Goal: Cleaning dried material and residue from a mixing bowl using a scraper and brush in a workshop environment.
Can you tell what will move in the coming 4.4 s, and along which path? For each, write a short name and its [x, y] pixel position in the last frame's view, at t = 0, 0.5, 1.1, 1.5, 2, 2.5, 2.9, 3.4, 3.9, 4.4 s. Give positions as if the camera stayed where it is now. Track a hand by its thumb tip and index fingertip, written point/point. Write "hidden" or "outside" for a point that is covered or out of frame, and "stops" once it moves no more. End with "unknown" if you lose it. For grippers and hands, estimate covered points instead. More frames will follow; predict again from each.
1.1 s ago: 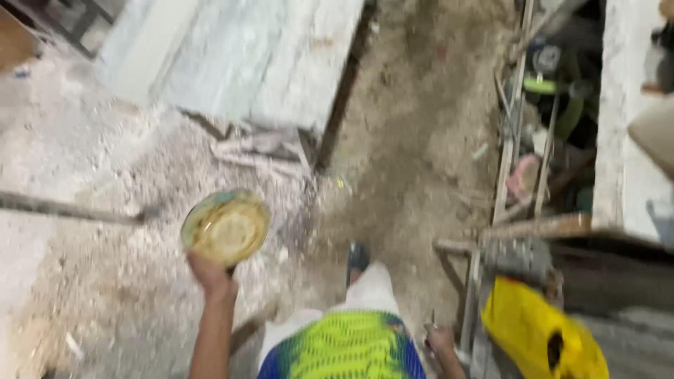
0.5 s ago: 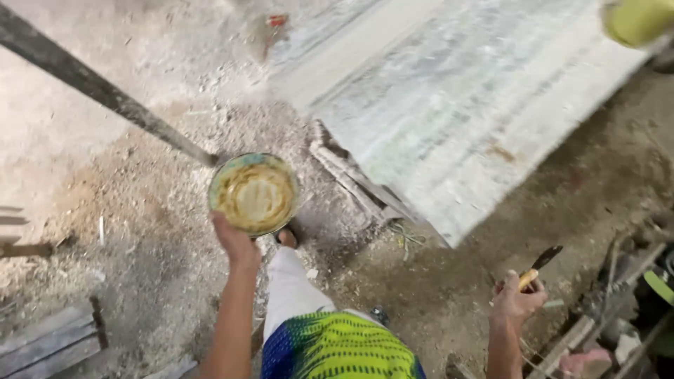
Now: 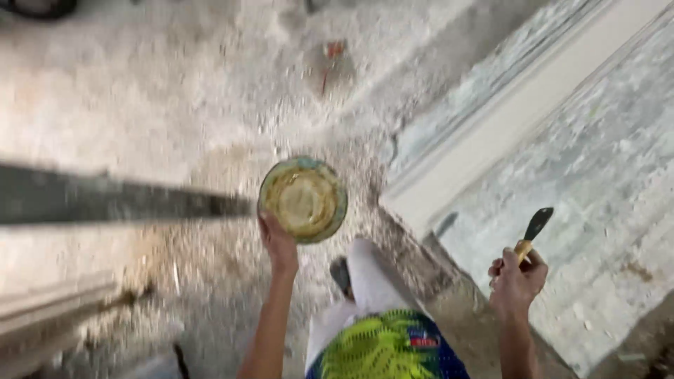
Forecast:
stained round mixing bowl: [303, 200] [272, 47] outside outside outside outside outside outside outside outside
wooden-handled scraper: [527, 241] [519, 82] [568, 33] outside outside outside outside outside stops
left hand: [268, 209]/[276, 199] [234, 45]/[242, 44] outside outside outside outside outside outside outside outside
right hand: [509, 247]/[521, 249] [502, 89]/[505, 95] [555, 29]/[554, 45] outside outside outside outside outside outside outside

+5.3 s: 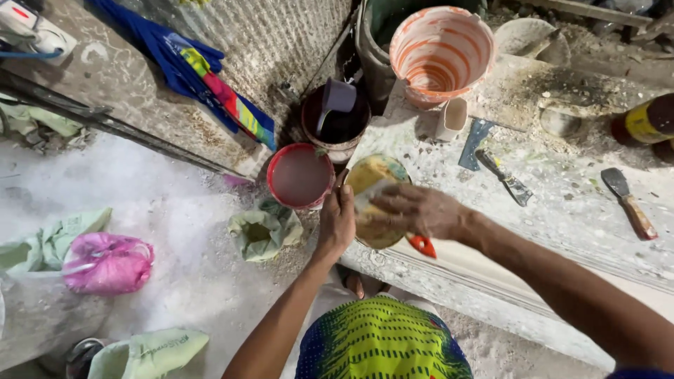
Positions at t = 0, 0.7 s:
stained round mixing bowl: [376, 198] [356, 172]
left hand: [345, 186]/[344, 168] [334, 177]/[331, 152]
right hand: [398, 225]/[368, 213] [400, 199]/[395, 199]

